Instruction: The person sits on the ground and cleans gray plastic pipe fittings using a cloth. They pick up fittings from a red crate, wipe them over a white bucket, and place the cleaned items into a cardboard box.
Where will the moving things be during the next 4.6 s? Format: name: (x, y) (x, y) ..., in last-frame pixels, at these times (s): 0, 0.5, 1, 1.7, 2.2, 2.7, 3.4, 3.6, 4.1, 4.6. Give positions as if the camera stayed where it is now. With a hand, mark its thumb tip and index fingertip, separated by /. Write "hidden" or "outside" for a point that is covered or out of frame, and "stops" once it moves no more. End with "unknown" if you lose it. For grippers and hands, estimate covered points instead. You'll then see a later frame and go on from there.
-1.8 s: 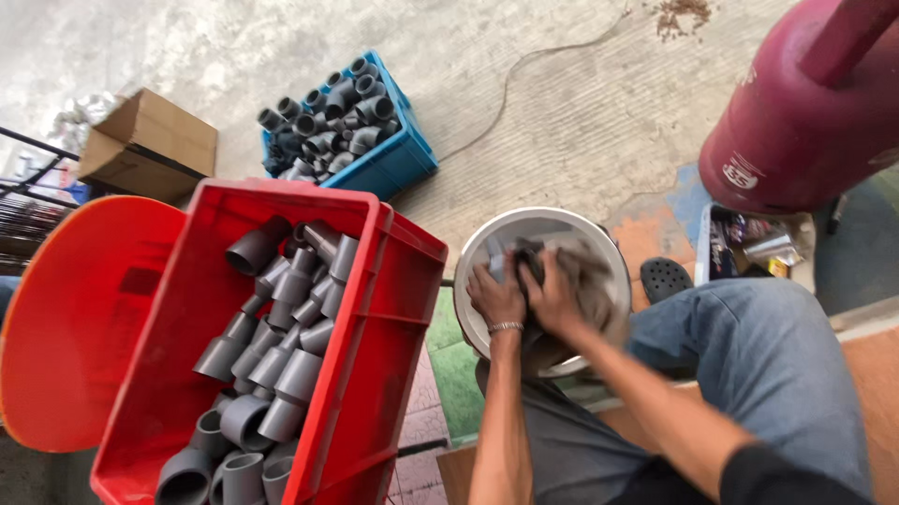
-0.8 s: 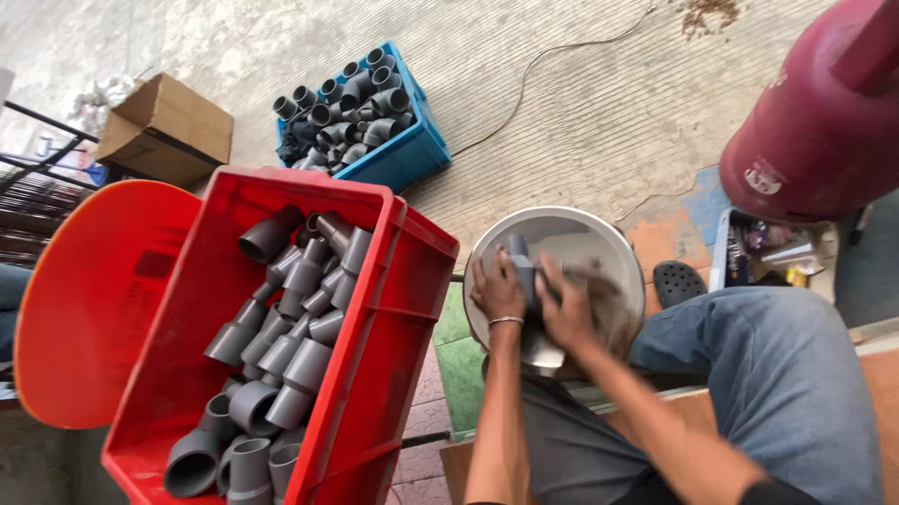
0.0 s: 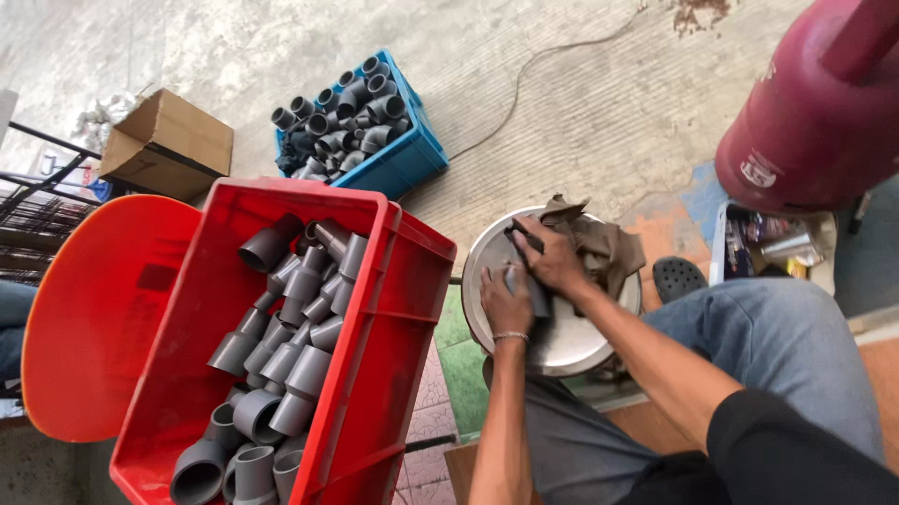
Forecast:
brown cleaning cloth: (596, 248) (587, 250) (599, 300) (610, 296) (609, 322) (588, 255) (575, 260) stops
large gray pipe reducer: (531, 290) (529, 293) (508, 279) (517, 276) (522, 291) (516, 295) (522, 289) (480, 271) (274, 311) (228, 322)
left hand: (520, 266)/(510, 269) (513, 267)/(507, 272) (503, 256)/(493, 255) (521, 257)/(509, 257) (500, 263)/(506, 270) (547, 304)/(498, 280) (540, 308)/(505, 266) (510, 285)/(462, 251) (333, 306)/(276, 292) (268, 340)/(229, 325)
right hand: (513, 233)/(512, 218) (507, 237)/(508, 219) (527, 280)/(522, 258) (531, 267)/(528, 254) (537, 307)/(536, 288) (502, 226)/(498, 209) (520, 304)/(529, 269) (482, 286)/(484, 260) (279, 318)/(285, 295) (206, 323)/(249, 299)

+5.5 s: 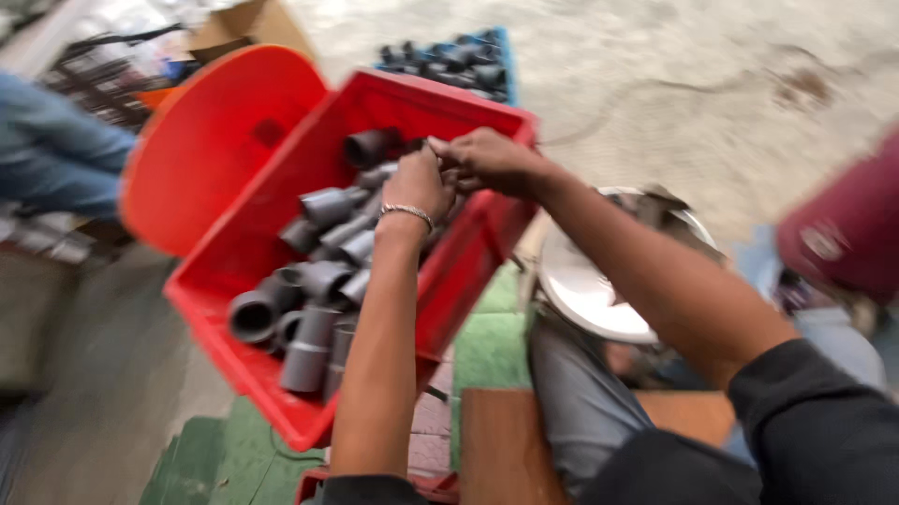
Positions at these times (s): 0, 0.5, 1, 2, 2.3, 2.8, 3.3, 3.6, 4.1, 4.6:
brown cleaning cloth: (657, 224) (657, 224) (657, 224) (657, 224) (657, 224) (657, 224) (657, 224) (648, 246) (661, 282) (660, 294)
small gray pipe reducer: hidden hidden hidden outside outside outside (611, 293) (583, 278) (605, 273) (604, 268)
left hand: (454, 182)/(435, 166) (719, 218)/(689, 201) outside outside outside outside (609, 306)/(606, 279) (577, 289)/(571, 269) (612, 282)/(586, 256) (617, 260)/(608, 242)
right hand: (437, 151)/(437, 167) (717, 179)/(692, 191) outside outside outside outside (627, 308)/(618, 284) (596, 240)/(594, 205) (627, 257)/(631, 235) (645, 248)/(643, 230)

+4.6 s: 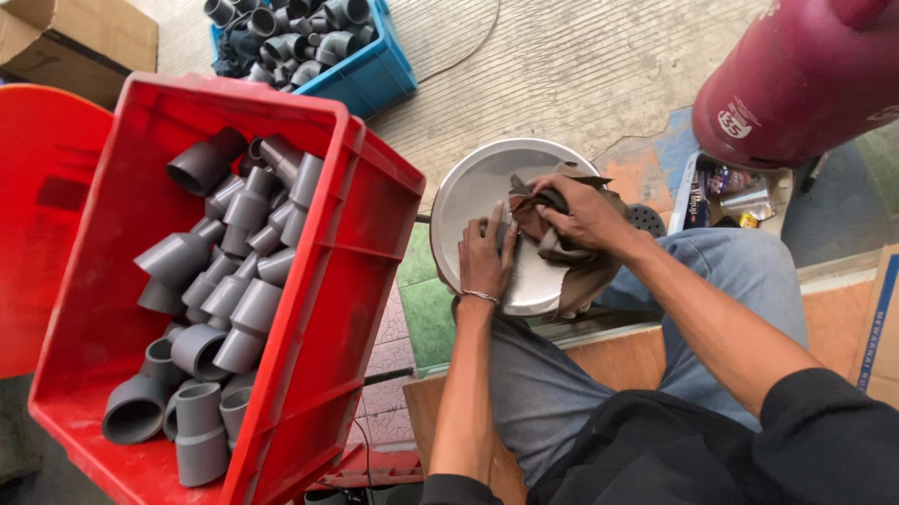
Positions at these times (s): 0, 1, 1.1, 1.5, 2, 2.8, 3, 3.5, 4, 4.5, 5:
brown cleaning cloth: (573, 241) (564, 261) (567, 276) (560, 286) (552, 289) (551, 262) (546, 269) (544, 259) (547, 287) (534, 268) (545, 281)
left hand: (513, 228)/(501, 207) (484, 222)/(485, 203) (486, 224)/(484, 206) (489, 228)/(488, 210) (480, 223)/(478, 205) (483, 222)/(476, 207) (480, 223)/(474, 205) (486, 223)/(482, 207) (481, 226)/(473, 205) (479, 226)/(467, 202) (468, 230)/(462, 205)
right hand: (538, 210)/(532, 189) (495, 212)/(490, 203) (505, 246)/(506, 233) (509, 253)/(513, 242) (529, 241)/(528, 230) (495, 219)/(495, 201) (505, 243)/(506, 229) (492, 215)/(492, 206) (511, 258)/(509, 243) (501, 224)/(495, 204) (508, 255)/(502, 242)

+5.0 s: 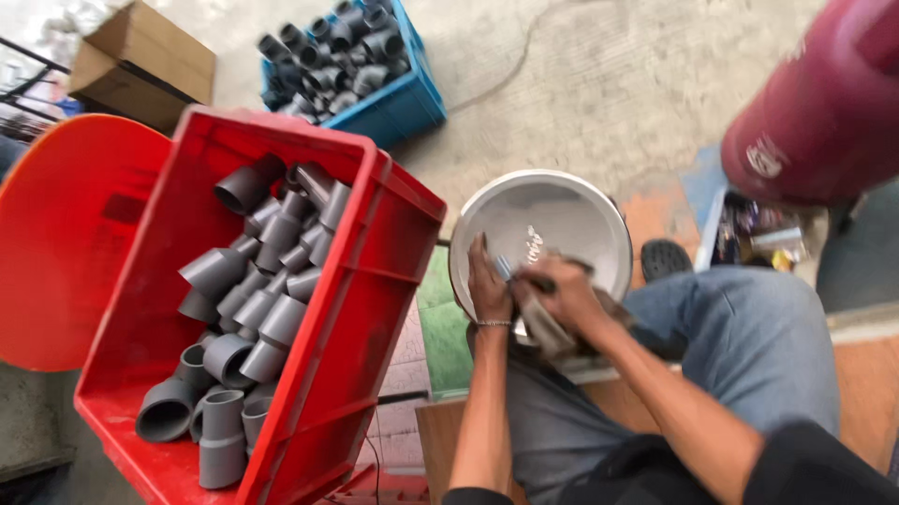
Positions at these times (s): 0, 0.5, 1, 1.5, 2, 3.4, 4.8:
brown cleaning cloth: (559, 311) (555, 295) (558, 315) (550, 309) (541, 289) (551, 306) (530, 299)
right hand: (521, 284)/(515, 272) (512, 246)/(510, 233) (530, 291)/(522, 268) (514, 268)/(513, 252) (504, 256)/(497, 239) (526, 277)/(520, 261) (511, 261)/(507, 249)

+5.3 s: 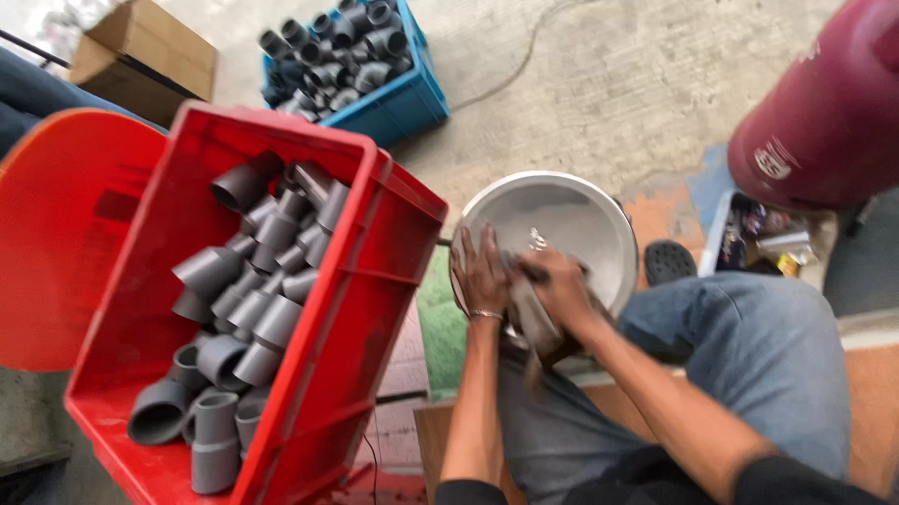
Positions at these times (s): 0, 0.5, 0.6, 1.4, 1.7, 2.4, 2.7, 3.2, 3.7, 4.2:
brown cleaning cloth: (545, 311) (537, 302) (549, 317) (591, 308) (577, 293) (594, 299) (602, 295) (595, 298) stops
small gray pipe reducer: (506, 262) (504, 263) (504, 264) hidden hidden hidden hidden (529, 271) (532, 267) (531, 274)
left hand: (491, 247)/(489, 226) (494, 246)/(481, 230) (492, 246)/(477, 230) (519, 262)/(513, 270) (504, 258)/(506, 271) (520, 261)/(517, 271) (531, 272)/(518, 264) (534, 283)/(510, 265) (536, 285)/(519, 265) (545, 286)/(519, 270)
right hand: (528, 275)/(515, 260) (517, 252)/(506, 235) (519, 280)/(513, 262) (551, 284)/(561, 266) (526, 262)/(527, 249) (544, 290)/(531, 269) (554, 296)/(536, 273) (562, 272)/(536, 248) (544, 280)/(523, 258) (543, 284)/(536, 265)

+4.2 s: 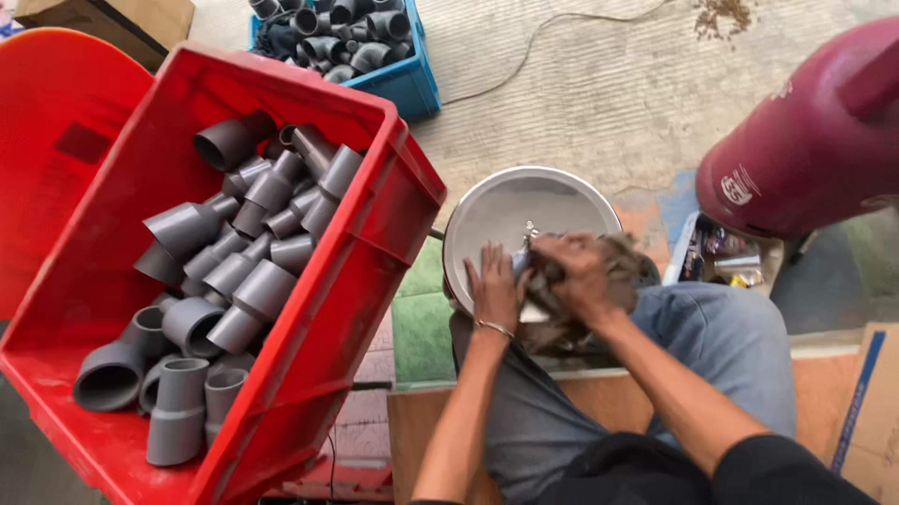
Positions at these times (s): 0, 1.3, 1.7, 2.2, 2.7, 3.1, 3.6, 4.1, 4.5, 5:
brown cleaning cloth: (590, 288) (593, 285) (592, 280) (586, 289) (588, 284) (589, 268) (582, 275) (582, 275) hidden hidden
small gray pipe reducer: (521, 261) (535, 257) (531, 253) (529, 248) (527, 258) (522, 250) (486, 260) (356, 171) (242, 136) (244, 139)
left hand: (534, 274)/(510, 256) (542, 287)/(529, 251) (541, 265)/(522, 247) (540, 275)/(517, 251) (528, 272)/(520, 255) (526, 273)/(505, 254) (487, 277)/(476, 248) (373, 195)/(346, 146) (264, 155)/(233, 122) (255, 156)/(241, 134)
right hand: (536, 269)/(532, 249) (548, 275)/(536, 255) (552, 255)/(542, 231) (532, 270)/(525, 250) (549, 258)/(536, 239) (555, 216)/(549, 185) (494, 269)/(478, 250) (370, 197)/(363, 173) (258, 160)/(237, 141) (268, 142)/(244, 137)

